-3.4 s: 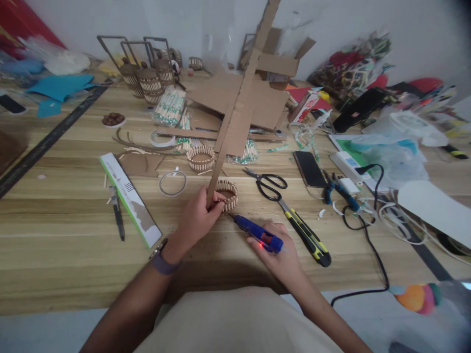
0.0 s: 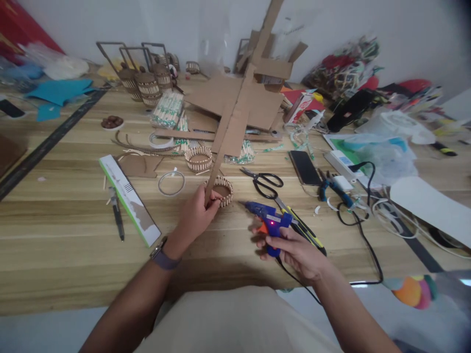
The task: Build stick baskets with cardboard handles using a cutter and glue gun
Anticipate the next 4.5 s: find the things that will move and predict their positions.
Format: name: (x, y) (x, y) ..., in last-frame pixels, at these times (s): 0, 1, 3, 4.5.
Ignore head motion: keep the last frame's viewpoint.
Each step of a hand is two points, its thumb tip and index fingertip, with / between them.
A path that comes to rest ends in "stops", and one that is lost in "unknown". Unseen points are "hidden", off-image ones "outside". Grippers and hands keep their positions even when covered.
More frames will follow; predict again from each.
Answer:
long cardboard strip: (238, 101) (284, 131) (269, 109) (183, 106)
left hand: (216, 200)/(214, 199) (244, 249)/(240, 249) (224, 206)/(226, 206) (212, 213)/(215, 205)
right hand: (263, 237)/(257, 229) (243, 227)/(247, 230) (229, 196)/(227, 200) (242, 209)/(239, 208)

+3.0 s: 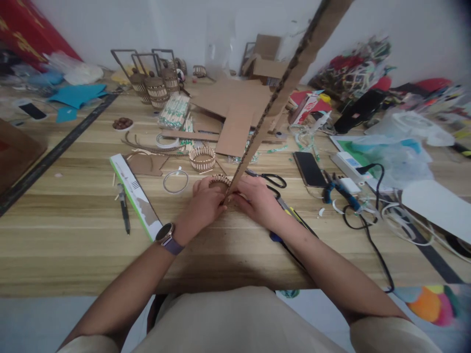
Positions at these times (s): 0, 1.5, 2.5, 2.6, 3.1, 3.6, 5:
long cardboard strip: (271, 110) (192, 107) (141, 143) (140, 148) (140, 161) (139, 164) (144, 166)
round stick and cardboard basket: (220, 187) (220, 194) (229, 200) (231, 200) (238, 203) (241, 204) (237, 205)
left hand: (226, 205)/(228, 205) (214, 212)/(217, 204) (223, 219)/(222, 213) (225, 220)/(226, 211) (232, 222)/(234, 213) (234, 224)/(237, 216) (229, 224)/(231, 218)
right hand: (230, 194)/(229, 198) (243, 207)/(240, 206) (225, 224)/(225, 220) (225, 223)/(226, 221) (229, 225)/(231, 226) (231, 227)/(232, 227) (241, 235)/(238, 233)

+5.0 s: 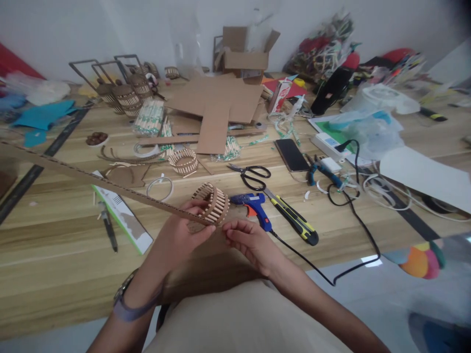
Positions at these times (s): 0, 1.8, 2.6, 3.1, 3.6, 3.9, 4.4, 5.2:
long cardboard strip: (103, 182) (235, 104) (242, 87) (209, 92) (209, 92) (209, 92) (232, 91) (263, 88)
round stick and cardboard ring: (183, 161) (183, 161) (183, 161) (183, 158) (213, 193) stops
left hand: (212, 224)/(215, 217) (214, 216)/(217, 212) (190, 201)/(199, 194) (180, 168)/(185, 170) (204, 204)/(212, 203) (196, 202)/(193, 183) (204, 213)/(198, 190) (205, 212)/(197, 194)
right hand: (225, 233)/(225, 231) (218, 215)/(217, 214) (217, 215)/(216, 212) (232, 194)/(228, 191) (232, 195)/(227, 181) (232, 193)/(224, 180) (229, 199)/(221, 184) (227, 207)/(220, 187)

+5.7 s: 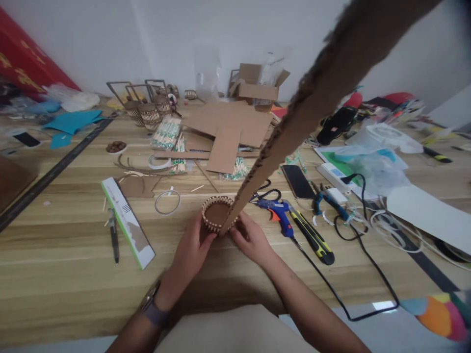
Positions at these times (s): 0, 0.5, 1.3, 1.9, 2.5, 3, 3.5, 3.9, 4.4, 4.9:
long cardboard strip: (288, 135) (305, 142) (316, 144) (321, 147) (311, 140) (311, 139) (308, 139) (304, 139) (290, 133) (297, 134)
left hand: (210, 231)/(205, 210) (212, 231)/(206, 211) (214, 232)/(207, 209) (214, 233)/(209, 212) (235, 244)/(249, 216) (238, 234)/(255, 226) unknown
right hand: (232, 229)/(226, 208) (232, 228)/(227, 210) (233, 229)/(228, 210) (234, 228)/(228, 210) (238, 226)/(231, 206) (244, 222)/(238, 205) (261, 211)/(250, 202) (259, 212)/(250, 205) (255, 237)/(226, 214) (243, 232)/(224, 227)

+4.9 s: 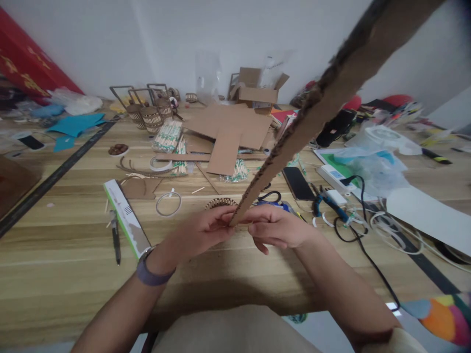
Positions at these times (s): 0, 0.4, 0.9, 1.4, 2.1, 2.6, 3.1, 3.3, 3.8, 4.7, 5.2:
long cardboard strip: (294, 137) (309, 137) (296, 131) (243, 132) (224, 175) (230, 170) (220, 185) (217, 191) (215, 199) (221, 190) (220, 194)
round stick and cardboard basket: hidden (213, 233) (214, 237) (214, 236) (213, 234) (218, 235) (203, 239) (197, 240) stops
round stick and cardboard ring: (221, 206) (220, 210) (221, 212) (221, 211) (219, 210) (219, 218) (204, 223) (197, 225) stops
left hand: (236, 229)/(247, 214) (237, 225)/(245, 218) (235, 223)/(243, 218) (235, 221)/(243, 218) (230, 216)/(237, 220) (207, 208)/(211, 223) unknown
right hand: (243, 232)/(224, 228) (243, 231)/(224, 230) (230, 220)/(228, 224) (228, 214)/(242, 227) (225, 210)/(236, 218) (236, 191)/(225, 203) (229, 213)/(214, 224) (226, 217)/(216, 225) (236, 204)/(229, 194) (229, 197)/(223, 192) (225, 198)/(219, 195)

